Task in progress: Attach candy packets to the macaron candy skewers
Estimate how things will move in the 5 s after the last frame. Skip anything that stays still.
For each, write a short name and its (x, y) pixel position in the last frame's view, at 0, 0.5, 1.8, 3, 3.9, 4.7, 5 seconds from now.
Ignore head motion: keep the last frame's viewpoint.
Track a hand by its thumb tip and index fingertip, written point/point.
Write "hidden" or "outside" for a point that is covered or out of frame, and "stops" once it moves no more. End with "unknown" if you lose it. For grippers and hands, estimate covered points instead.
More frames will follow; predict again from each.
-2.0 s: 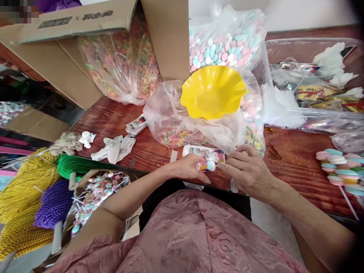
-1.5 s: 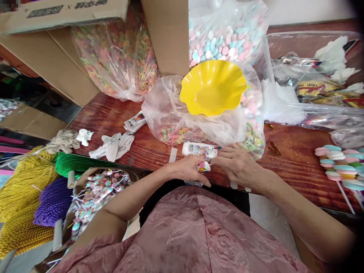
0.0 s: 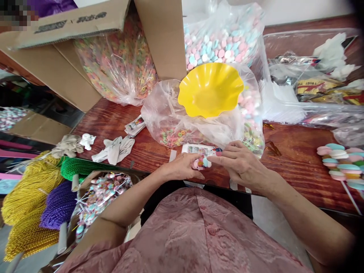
macaron candy skewer: (202, 163) (201, 166) (206, 165) (206, 177) (204, 164) (202, 170) (204, 170)
clear printed candy wrapper: (198, 164) (200, 166) (204, 165) (203, 178) (201, 165) (200, 170) (203, 170)
left hand: (205, 178)/(204, 166) (206, 181)/(203, 174) (218, 182)/(208, 174) (208, 204)/(207, 190) (209, 177)/(206, 170) (206, 185)/(204, 176) (214, 187)/(211, 177)
right hand: (224, 162)/(207, 162) (227, 171)/(210, 168) (221, 169)/(215, 172) (236, 179)/(229, 182) (218, 166)/(212, 165) (226, 171)/(207, 172) (220, 169)/(209, 172)

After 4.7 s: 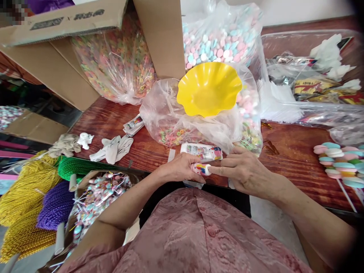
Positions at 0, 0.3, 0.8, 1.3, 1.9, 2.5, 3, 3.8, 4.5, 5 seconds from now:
macaron candy skewer: (201, 168) (203, 169) (206, 160) (202, 156) (206, 159) (200, 161) (190, 177) (195, 179) (192, 165) (186, 166)
clear printed candy wrapper: (198, 168) (202, 169) (204, 160) (199, 163) (203, 167) (197, 168) (184, 179) (190, 181) (189, 170) (183, 172)
left hand: (205, 183)/(203, 175) (212, 186)/(209, 176) (225, 170)/(220, 167) (207, 152)/(210, 156) (207, 146)/(210, 154) (214, 148)/(212, 155) (212, 170)/(202, 176) (216, 175)/(207, 183) (202, 155)/(199, 158) (195, 157)/(193, 159)
right hand: (224, 169)/(206, 171) (218, 168)/(207, 170) (219, 159)/(211, 160) (213, 146)/(208, 143) (213, 148)/(209, 149) (216, 144)/(213, 144) (214, 162)/(209, 166) (219, 172)/(218, 175) (289, 154)/(284, 155) (290, 162)/(285, 164)

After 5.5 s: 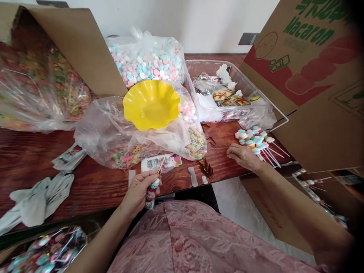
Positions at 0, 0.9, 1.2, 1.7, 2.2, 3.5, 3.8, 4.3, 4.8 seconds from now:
macaron candy skewer: (152, 190) (147, 184) (145, 182) (145, 184) (150, 185) (154, 198) (149, 205) (151, 197) (156, 152)
clear printed candy wrapper: (151, 197) (144, 191) (142, 190) (142, 190) (150, 191) (147, 201) (142, 206) (146, 197) (153, 144)
gold twist tie: (227, 155) (155, 167) (152, 166) (153, 168) (151, 165) (168, 180) (168, 200) (168, 197) (163, 178)
left hand: (160, 175)/(158, 178) (153, 169)/(156, 170) (149, 167)/(153, 168) (152, 169)/(153, 171) (158, 165)/(162, 166) (169, 191)/(166, 193) (165, 210)/(164, 205) (156, 203)/(159, 202) (165, 170)/(170, 171)
right hand: (228, 152)/(227, 156) (162, 169)/(159, 171) (167, 165)/(162, 169) (164, 169)/(161, 172) (165, 168)/(153, 166) (177, 185)/(173, 190) (177, 201)/(169, 203) (175, 197)/(171, 201) (163, 170)/(167, 176)

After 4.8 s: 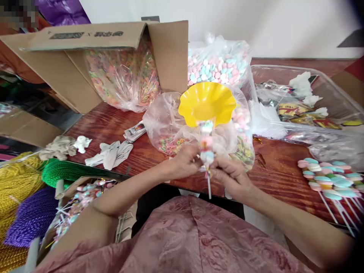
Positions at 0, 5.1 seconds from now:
left hand: (212, 166)/(215, 169) (115, 153)/(113, 152)

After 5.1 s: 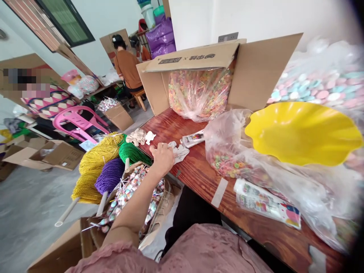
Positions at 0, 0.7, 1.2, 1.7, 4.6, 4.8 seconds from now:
clear printed candy wrapper: (267, 204) (267, 204) (267, 199) (265, 196) (277, 205) (277, 201)
left hand: (175, 155)/(173, 153) (265, 222)/(260, 213) (276, 214)/(275, 216) (269, 206)/(270, 209) (273, 200)/(267, 201) (275, 204)/(273, 205)

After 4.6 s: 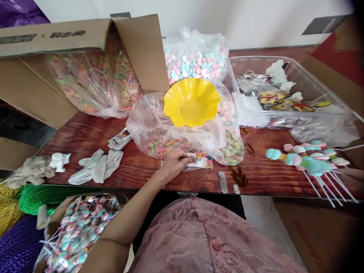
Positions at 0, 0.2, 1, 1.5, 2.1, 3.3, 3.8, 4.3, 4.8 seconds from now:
macaron candy skewer: hidden hidden (217, 162) (217, 158) (215, 165) (200, 163) (197, 163) (195, 164) (195, 161)
clear printed candy wrapper: (197, 159) (195, 157) (193, 157) (192, 157) (192, 159) (195, 165) (192, 164) (189, 165) (191, 162)
left hand: (191, 158)/(189, 161) (192, 160)/(192, 162) (190, 161)/(191, 161) (189, 162)/(191, 162) (190, 162)/(191, 162) (206, 177)/(198, 165) (206, 174)/(197, 165) (202, 178)/(196, 172) (196, 171)/(199, 153)

